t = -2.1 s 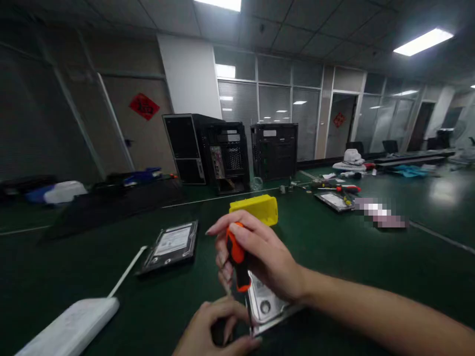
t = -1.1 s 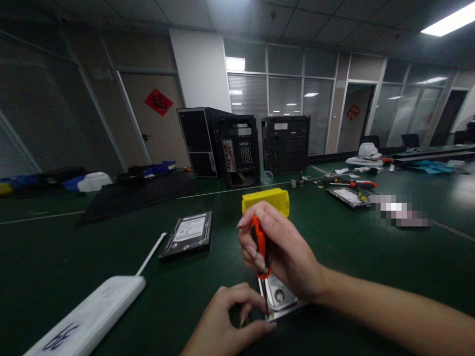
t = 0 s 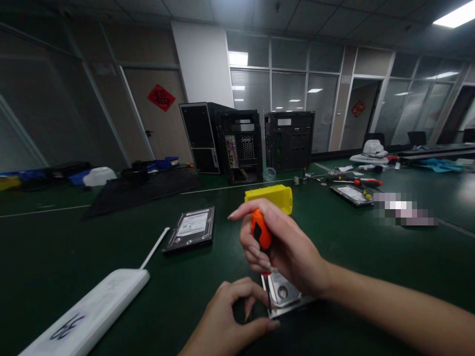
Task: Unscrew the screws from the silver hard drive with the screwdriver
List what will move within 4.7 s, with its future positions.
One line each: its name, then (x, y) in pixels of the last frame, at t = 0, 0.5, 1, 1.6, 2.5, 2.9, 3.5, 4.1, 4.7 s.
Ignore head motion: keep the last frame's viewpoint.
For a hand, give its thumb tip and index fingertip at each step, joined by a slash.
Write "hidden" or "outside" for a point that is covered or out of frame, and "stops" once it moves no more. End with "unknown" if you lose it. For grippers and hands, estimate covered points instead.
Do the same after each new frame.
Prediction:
right hand: (263, 210)/(237, 220) (250, 234)/(251, 225) (260, 220)/(245, 235) (265, 207)/(238, 218) (267, 205)/(239, 225) (262, 214)/(243, 232) (257, 218)/(256, 221) (263, 215)/(263, 221) (267, 212)/(249, 223)

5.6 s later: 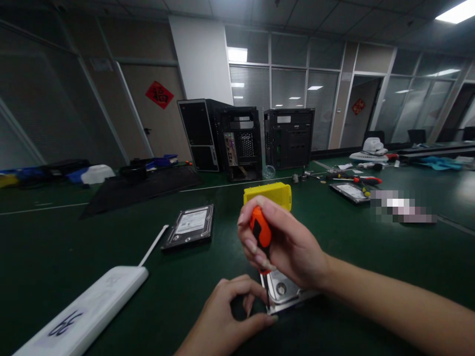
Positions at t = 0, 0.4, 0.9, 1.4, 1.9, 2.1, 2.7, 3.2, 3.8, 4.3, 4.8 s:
right hand: (263, 205)/(244, 223) (252, 215)/(246, 218) (266, 196)/(240, 205) (256, 209)/(262, 217) (268, 200)/(264, 222) (270, 199)/(253, 212) (266, 204)/(260, 215) (270, 197)/(257, 215) (265, 202)/(263, 209) (270, 197)/(257, 215) (266, 205)/(258, 211)

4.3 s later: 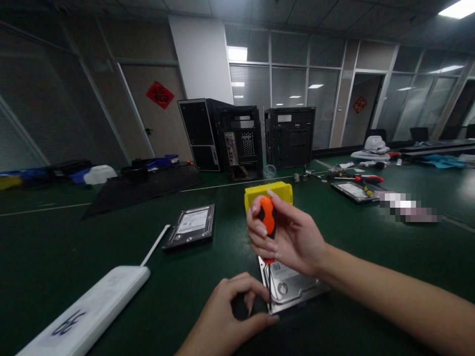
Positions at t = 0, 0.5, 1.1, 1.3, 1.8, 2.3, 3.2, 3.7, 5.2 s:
right hand: (271, 196)/(258, 214) (267, 204)/(259, 210) (268, 196)/(252, 217) (269, 197)/(253, 216) (268, 201)/(254, 220) (260, 206)/(250, 223) (253, 219)/(254, 219) (264, 199)/(251, 228) (254, 216)/(257, 217)

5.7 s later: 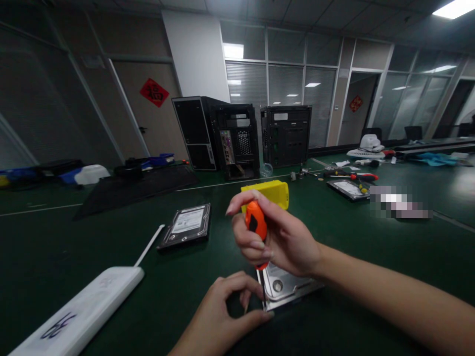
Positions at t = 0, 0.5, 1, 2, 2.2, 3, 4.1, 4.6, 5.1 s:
right hand: (258, 196)/(236, 217) (254, 205)/(236, 223) (245, 226)/(239, 227) (246, 219)/(246, 218) (238, 232)/(237, 217) (250, 208)/(244, 227) (250, 217)/(242, 222) (258, 193)/(236, 221) (258, 202)/(245, 221)

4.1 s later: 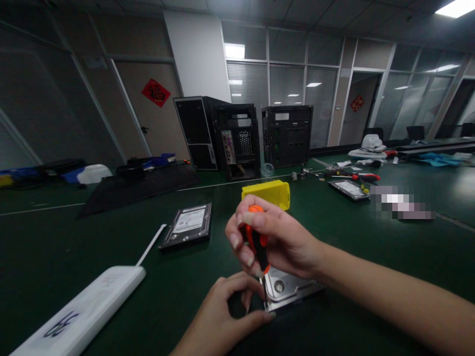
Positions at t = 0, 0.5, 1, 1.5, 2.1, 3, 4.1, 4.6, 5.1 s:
right hand: (252, 217)/(244, 222) (260, 193)/(238, 221) (260, 202)/(247, 222) (251, 221)/(254, 222) (258, 200)/(242, 225) (255, 223)/(249, 222) (267, 205)/(254, 218) (260, 204)/(246, 226) (264, 200)/(245, 212)

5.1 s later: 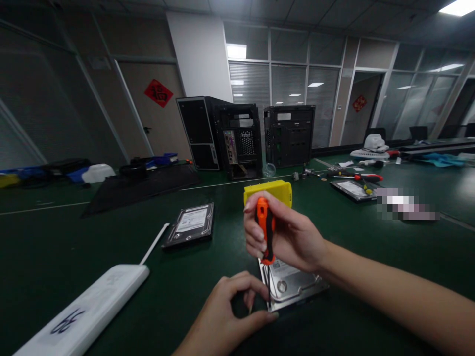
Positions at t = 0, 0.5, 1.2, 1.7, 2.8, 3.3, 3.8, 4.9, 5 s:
orange and black screwdriver: (266, 245) (267, 246) (268, 244) (266, 243) (268, 241) (269, 241) (275, 239) (321, 230) (320, 230)
right hand: (267, 199)/(249, 211) (262, 212)/(259, 213) (266, 199)/(258, 212) (266, 193)/(250, 219) (249, 220)/(257, 222) (247, 218)/(266, 224) (252, 213)/(273, 222) (314, 205)/(313, 214) (314, 206)/(312, 215)

